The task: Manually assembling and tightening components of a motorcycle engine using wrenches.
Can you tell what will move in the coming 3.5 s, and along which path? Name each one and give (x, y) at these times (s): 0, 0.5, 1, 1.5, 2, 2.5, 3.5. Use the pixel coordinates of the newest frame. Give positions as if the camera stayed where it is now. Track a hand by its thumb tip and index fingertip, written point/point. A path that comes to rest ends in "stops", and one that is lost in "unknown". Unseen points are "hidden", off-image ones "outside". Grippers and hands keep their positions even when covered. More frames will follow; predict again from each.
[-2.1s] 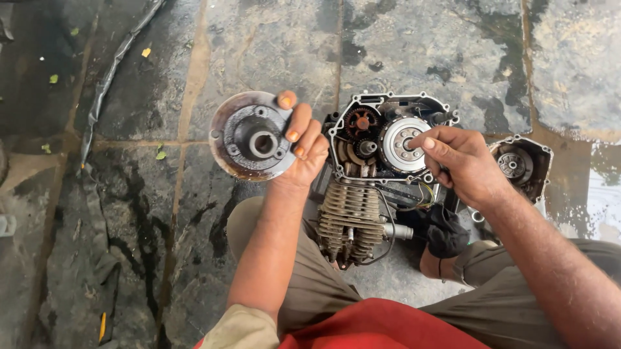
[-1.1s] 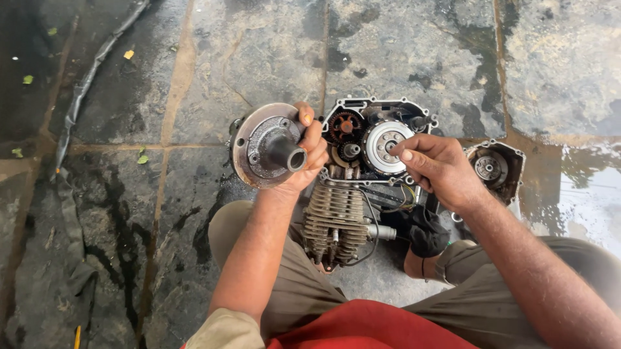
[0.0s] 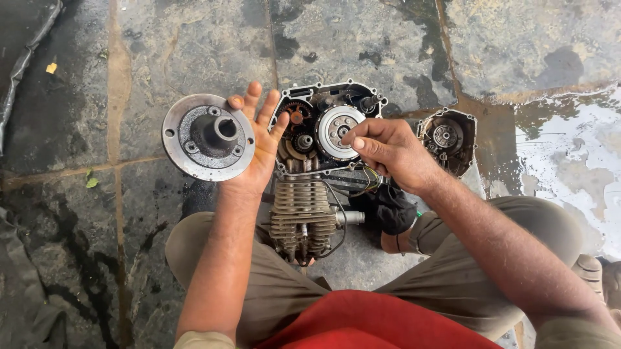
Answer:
round metal rotor with hub: (209, 137) (224, 131) (310, 124) (371, 132) (474, 112) (458, 146) (460, 135)
left hand: (219, 122)/(238, 106) (221, 118)/(243, 111) (290, 108)/(301, 110) (342, 127)/(337, 121) (269, 113)/(256, 98) (284, 106)/(267, 95) (286, 104)/(280, 98)
right hand: (354, 139)/(346, 142) (357, 140)/(351, 144) (406, 123)/(390, 128) (396, 133)/(393, 134) (483, 117)/(488, 120) (461, 149)/(468, 157) (463, 143)/(463, 151)

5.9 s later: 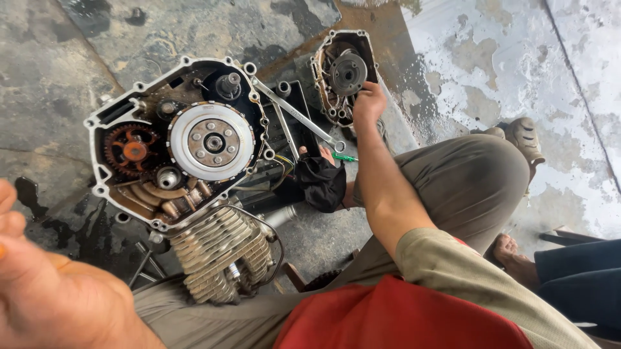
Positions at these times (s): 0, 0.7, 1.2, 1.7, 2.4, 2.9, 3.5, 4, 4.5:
steel T-handle socket wrench: hidden hidden hidden hidden (163, 255) (180, 239) outside (181, 154) (189, 161)
left hand: (0, 245)/(3, 204) (176, 214)/(134, 185) (174, 225)/(156, 226) outside (199, 274)/(185, 283) (209, 247)/(209, 249) outside (212, 163)/(185, 166) (206, 164)/(184, 161)
right hand: (365, 95)/(361, 83) (322, 92)/(304, 92) (339, 128)/(329, 112) (314, 189)/(302, 182) (371, 164)/(370, 136) (376, 163)/(375, 135) (265, 241)/(233, 91) unknown

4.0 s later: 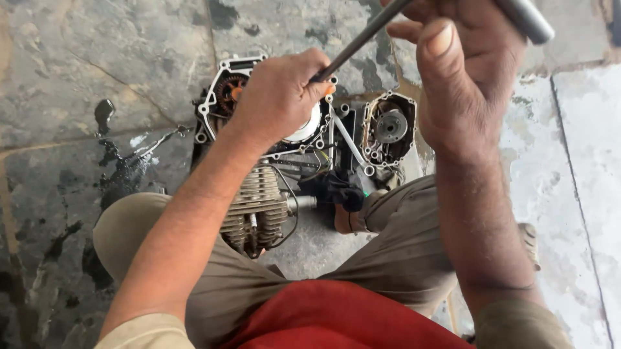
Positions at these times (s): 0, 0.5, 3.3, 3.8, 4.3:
steel T-handle socket wrench: (374, 27) (345, 59) (327, 81) (345, 65) (400, 80)
left hand: (336, 85)/(321, 79) (331, 85)/(320, 78) (300, 147)/(296, 73) (300, 150)/(297, 76) (333, 121)/(338, 106)
right hand: (445, 38)/outside (392, 72)/(385, 50) (351, 31)/(359, 53) (429, 35)/(356, 6) (530, 30)/(476, 8)

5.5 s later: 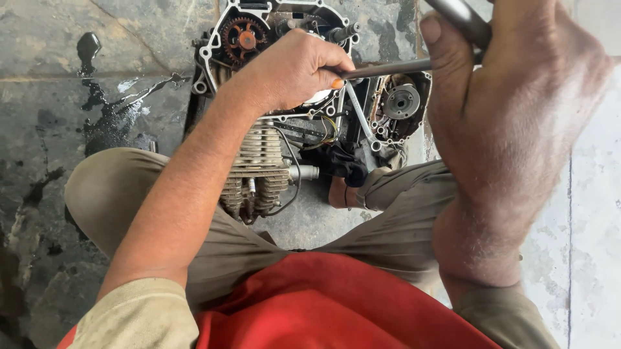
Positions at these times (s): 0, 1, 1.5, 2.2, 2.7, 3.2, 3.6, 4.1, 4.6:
steel T-handle socket wrench: (403, 67) (412, 63) (403, 68) (374, 84) (441, 43) (456, 24) (442, 6) (430, 17) (425, 39)
left hand: (342, 83)/(352, 72) (324, 54)/(345, 13) (330, 100)/(354, 9) (307, 130)/(326, 23) (301, 131)/(323, 27) (296, 124)/(315, 31) (296, 125)/(314, 32) stops
right hand: (448, 43)/(475, 31) (438, 39)/(449, 62) unknown

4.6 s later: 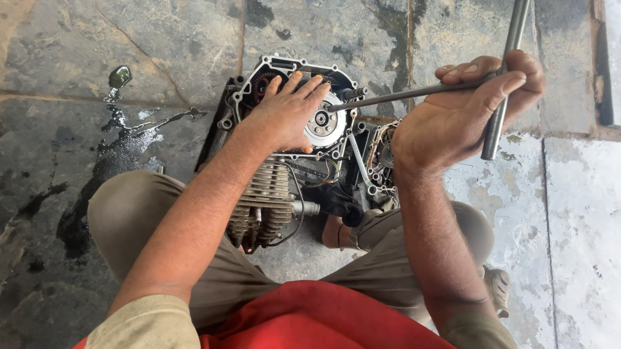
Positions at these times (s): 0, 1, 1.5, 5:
steel T-handle socket wrench: (417, 93) (419, 95) (416, 97) (424, 128)
right hand: (523, 86)/(510, 65) (534, 95)/(510, 60) (548, 111)/(472, 74) (395, 165)/(368, 141)

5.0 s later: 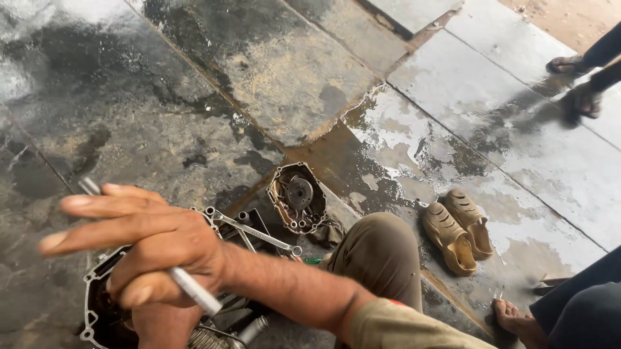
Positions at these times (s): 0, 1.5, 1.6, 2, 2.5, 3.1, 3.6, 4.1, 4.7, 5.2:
steel T-handle socket wrench: (150, 247) (202, 189) (197, 192) (169, 216) (190, 220) (183, 218) (175, 215) (153, 204) (127, 191) (172, 174)
right hand: (121, 317)/(120, 297) (200, 159)/(217, 155) unknown

